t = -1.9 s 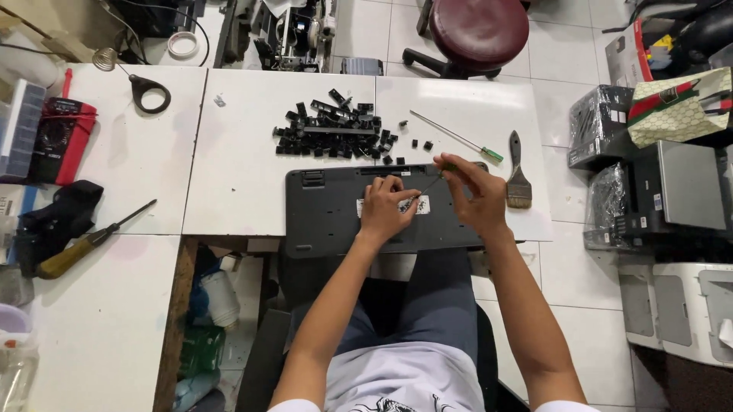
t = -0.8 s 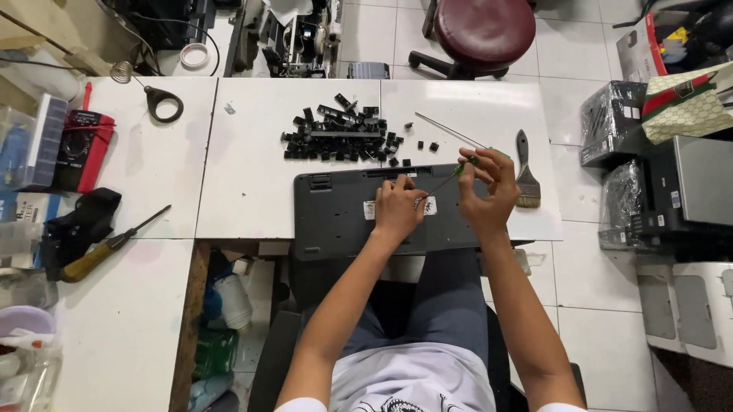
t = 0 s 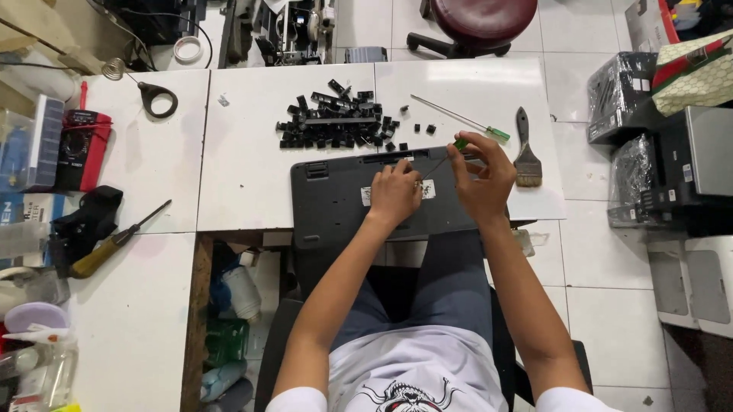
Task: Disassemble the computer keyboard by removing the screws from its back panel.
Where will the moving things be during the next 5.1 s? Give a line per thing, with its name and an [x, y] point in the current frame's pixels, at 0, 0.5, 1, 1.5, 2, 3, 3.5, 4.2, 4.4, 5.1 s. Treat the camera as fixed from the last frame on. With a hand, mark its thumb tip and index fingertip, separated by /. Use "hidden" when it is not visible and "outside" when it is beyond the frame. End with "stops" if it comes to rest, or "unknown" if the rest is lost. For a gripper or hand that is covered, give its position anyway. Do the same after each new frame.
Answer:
short green-handled screwdriver: [444, 158] [451, 158] [476, 163] [477, 164] [481, 165] [340, 184] [322, 189] [333, 185] [328, 186] [313, 190]
left hand: [417, 188]/[418, 182] [416, 186]/[417, 182] [419, 183]/[421, 185] [422, 176]/[417, 175] [274, 179]/[264, 180] [245, 191]/[243, 190] [338, 207]/[337, 203] stops
right hand: [452, 149]/[464, 132] [459, 149]/[472, 133] [482, 153]/[502, 136] [486, 154]/[508, 137] [494, 153]/[516, 139] [348, 172]/[350, 157] [327, 189]/[317, 178] [332, 180]/[324, 169] [322, 185]/[319, 171] [315, 196]/[304, 182]

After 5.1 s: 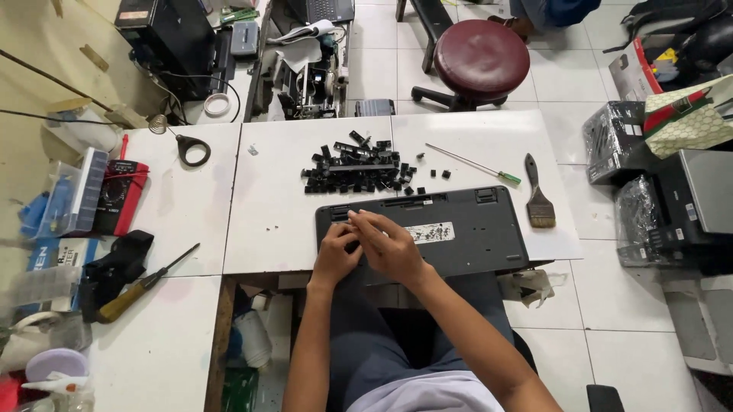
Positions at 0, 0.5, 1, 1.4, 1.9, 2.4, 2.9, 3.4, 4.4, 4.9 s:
short green-handled screwdriver: [354, 224] [365, 218] [382, 218] [431, 229] [462, 242] [464, 242] [463, 242] [461, 238] stops
left hand: [364, 244]/[363, 242] [369, 244]/[366, 240] [365, 240]/[365, 238] [361, 237]/[360, 236] [363, 237]/[363, 233] [355, 237]/[354, 233] [357, 235]/[353, 225] [354, 238]/[354, 237] [350, 242]/[353, 239] [350, 239]/[348, 237]
right hand: [355, 230]/[347, 217] [363, 218]/[354, 199] [383, 214]/[381, 197] [444, 221]/[451, 204] [478, 230]/[488, 215] stops

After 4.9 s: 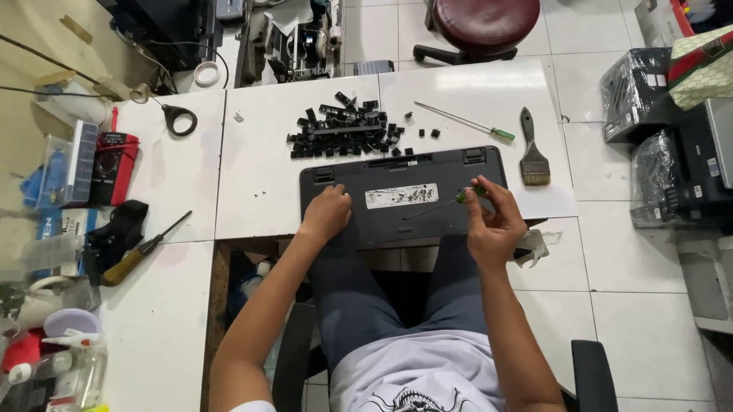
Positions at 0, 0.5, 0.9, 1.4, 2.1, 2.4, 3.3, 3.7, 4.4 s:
short green-handled screwdriver: [444, 204] [388, 179] [369, 180] [366, 179] [354, 182] [353, 182] [347, 183] stops
right hand: [470, 193]/[482, 178] [404, 169]/[403, 155] [382, 171]/[378, 157] [375, 169]/[367, 157] [360, 175]/[348, 164] [359, 175]/[346, 163] [350, 182]/[341, 170] [343, 186]/[336, 172] [343, 184]/[332, 169]

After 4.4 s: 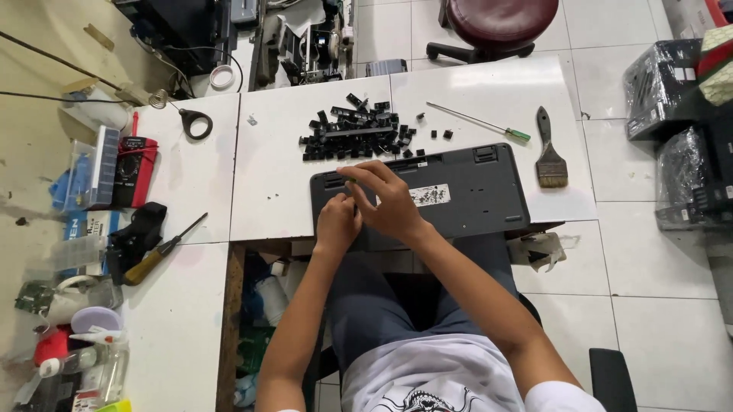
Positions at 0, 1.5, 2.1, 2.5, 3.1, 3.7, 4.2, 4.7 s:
short green-handled screwdriver: [352, 185] [547, 149] [548, 151] [543, 151] [535, 156] [534, 165] [534, 162] [542, 177]
left hand: [357, 208]/[354, 211] [355, 199]/[353, 206] [352, 201]/[348, 205] [291, 186]/[284, 186] [272, 189]/[270, 194] [411, 215]/[412, 202] [471, 221]/[470, 203] [471, 226]/[470, 208]
right hand: [347, 182]/[336, 168] [572, 132]/[582, 116] [573, 133]/[583, 115] [562, 137]/[567, 118] [547, 131]/[556, 119] [537, 153]/[541, 141] [527, 154]/[533, 138] [541, 162]/[553, 167]

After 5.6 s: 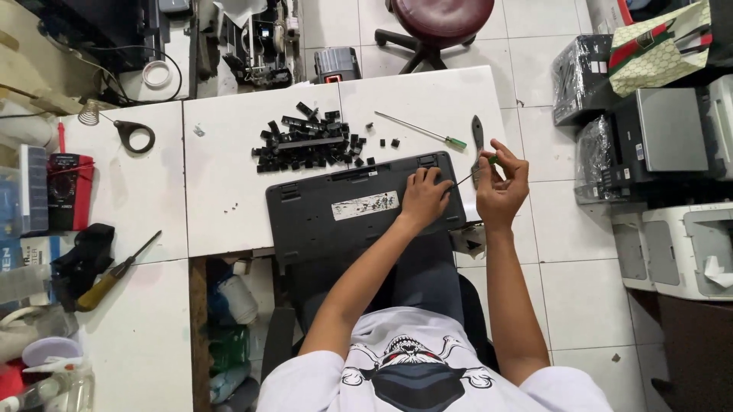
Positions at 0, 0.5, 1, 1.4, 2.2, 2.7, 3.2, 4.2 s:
short green-handled screwdriver: [478, 169] [487, 169] [522, 176] [518, 176] [517, 183] [495, 180] [491, 176] [445, 158]
left hand: [447, 194]/[450, 185] [452, 186]/[451, 184] [448, 182]/[448, 178] [456, 180]/[453, 175] [420, 166]/[417, 165] [251, 196]/[247, 201] [247, 191]/[246, 194] [341, 200]/[331, 181]
right hand: [482, 159]/[497, 154] [496, 162]/[513, 149] [543, 170]/[567, 161] [541, 168]/[565, 159] [540, 176]/[562, 167] [513, 175]/[534, 165] [505, 172]/[525, 162] [442, 157]/[459, 135]

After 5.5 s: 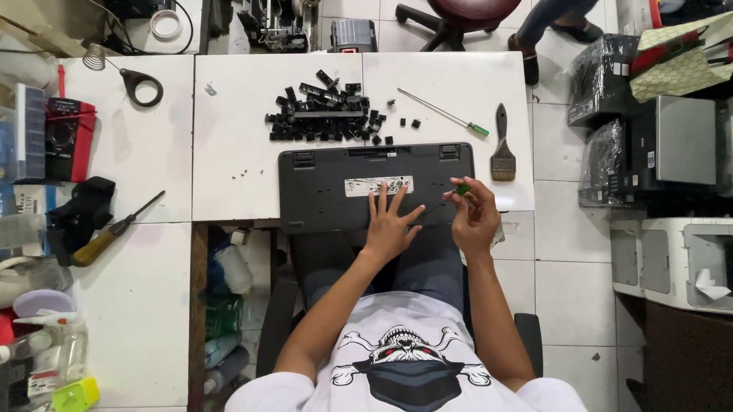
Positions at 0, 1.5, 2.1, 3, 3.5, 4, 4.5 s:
short green-handled screwdriver: [458, 192] [468, 196] [433, 216] [440, 220] stops
right hand: [458, 194]/[467, 177] [470, 197]/[482, 182] [429, 212]/[437, 212] [435, 216]/[438, 211] [435, 219]/[440, 216] [441, 219]/[442, 206] [442, 221]/[449, 209]

